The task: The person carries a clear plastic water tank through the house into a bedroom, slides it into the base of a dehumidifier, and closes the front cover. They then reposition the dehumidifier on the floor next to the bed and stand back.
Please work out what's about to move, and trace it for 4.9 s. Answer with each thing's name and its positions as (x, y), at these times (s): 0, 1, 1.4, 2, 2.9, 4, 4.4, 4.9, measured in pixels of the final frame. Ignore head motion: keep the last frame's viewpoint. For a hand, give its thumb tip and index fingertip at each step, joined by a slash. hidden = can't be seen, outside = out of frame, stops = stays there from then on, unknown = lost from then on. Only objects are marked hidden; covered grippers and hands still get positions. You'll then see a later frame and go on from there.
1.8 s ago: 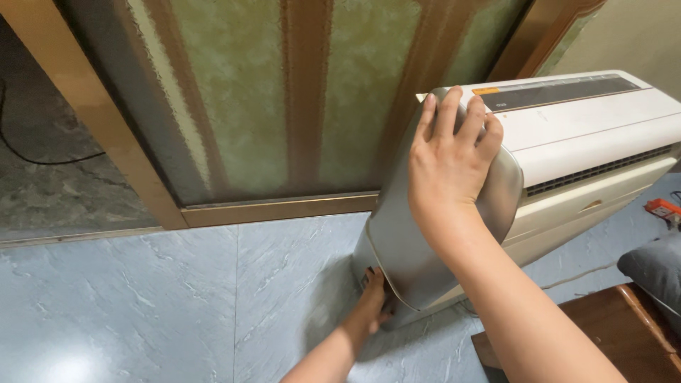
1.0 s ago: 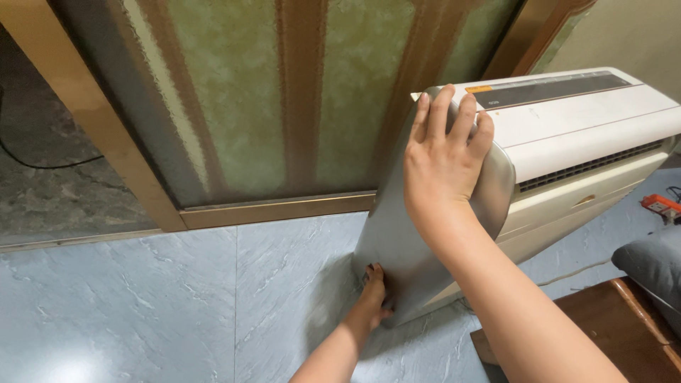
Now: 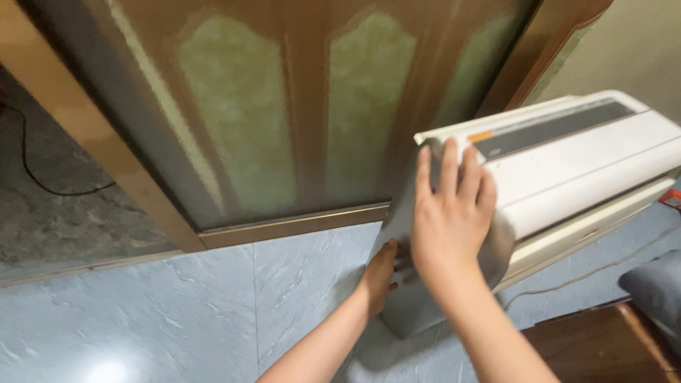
white and grey dehumidifier: (521, 207) (516, 196) (523, 200) (550, 192) (599, 182) (612, 193) (629, 189) (649, 179)
left hand: (390, 242)/(393, 243) (413, 224)/(397, 181) (428, 228)/(418, 184) (461, 225)/(452, 182) (521, 206)/(507, 170) (542, 211)/(511, 176) (558, 205)/(526, 171) (583, 192)/(548, 162)
right hand: (430, 194)/(431, 153) (431, 265)/(470, 223) (461, 262)/(481, 238) (491, 277)/(510, 231) (536, 256)/(562, 213) (568, 222)/(561, 275) (585, 216)/(612, 284) (606, 205)/(625, 270)

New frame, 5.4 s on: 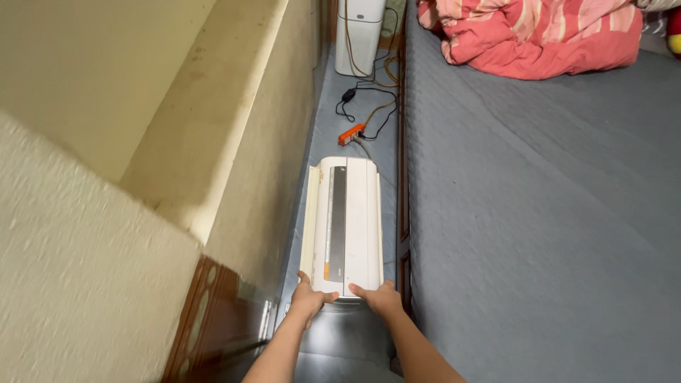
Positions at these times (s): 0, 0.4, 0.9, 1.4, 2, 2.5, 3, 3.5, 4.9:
white and grey dehumidifier: (344, 234) (345, 204) (348, 178) (350, 153) (353, 123) (355, 102) (357, 90) (357, 83) (357, 78)
left hand: (337, 297)/(297, 273) (337, 260)/(299, 242) (339, 226)/(303, 211) (342, 195)/(307, 184) (347, 160)/(312, 152) (349, 138)/(317, 131) (350, 123)/(319, 118) (351, 115)/(321, 110) (352, 110)/(321, 106)
right hand: (349, 287)/(385, 286) (348, 252)/(384, 252) (350, 219)/(372, 214) (353, 192)/(387, 190) (357, 158)/(387, 161) (357, 136)/(387, 139) (358, 125)/(387, 128) (360, 117)/(388, 121) (360, 110)/(388, 115)

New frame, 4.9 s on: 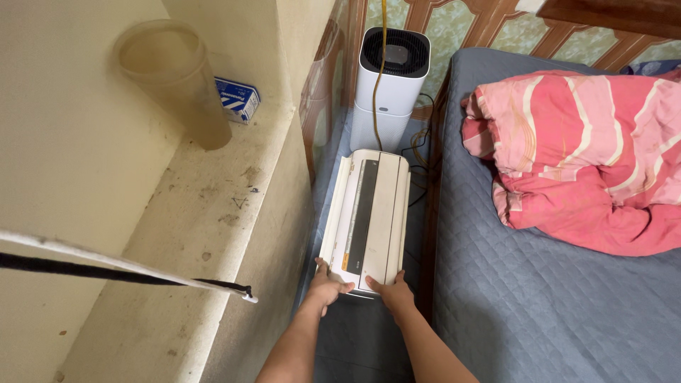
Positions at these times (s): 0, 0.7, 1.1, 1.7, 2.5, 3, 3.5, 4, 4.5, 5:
white and grey dehumidifier: (367, 223) (367, 221) (368, 214) (371, 205) (371, 203) (371, 202) (370, 201) (366, 207) stops
left hand: (354, 285)/(314, 258) (353, 283)/(315, 256) (355, 273)/(317, 248) (358, 260)/(321, 238) (358, 259)/(316, 236) (358, 258)/(313, 240) (356, 260)/(330, 238) (322, 264)/(324, 256) (326, 295)/(316, 282) outside/(301, 365)
right hand: (366, 280)/(406, 272) (367, 278)/(406, 269) (368, 269)/(407, 261) (371, 257)/(409, 250) (371, 255)/(396, 252) (371, 253)/(406, 261) (368, 270)/(403, 251) (403, 272)/(401, 264) (385, 305)/(401, 284) outside/(436, 379)

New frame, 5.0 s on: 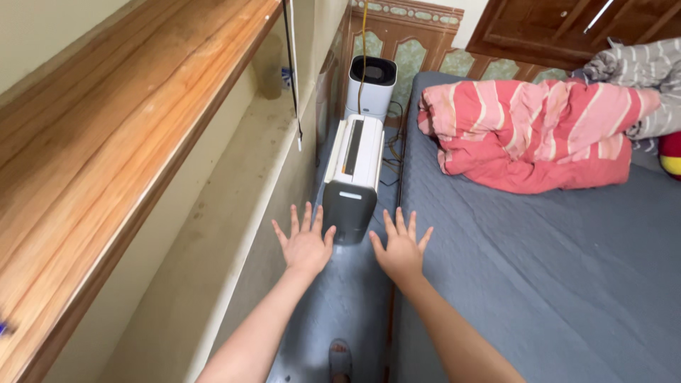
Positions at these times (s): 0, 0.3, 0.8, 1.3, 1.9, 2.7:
left hand: (332, 228)/(318, 206) (337, 257)/(325, 229) (349, 286)/(336, 251) (342, 289)/(326, 253) (365, 328)/(345, 289) (359, 350)/(341, 305)
right hand: (372, 235)/(387, 211) (375, 266)/(393, 237) (386, 293)/(406, 260) (377, 291)/(393, 255) (405, 333)/(422, 287) (397, 366)/(418, 320)

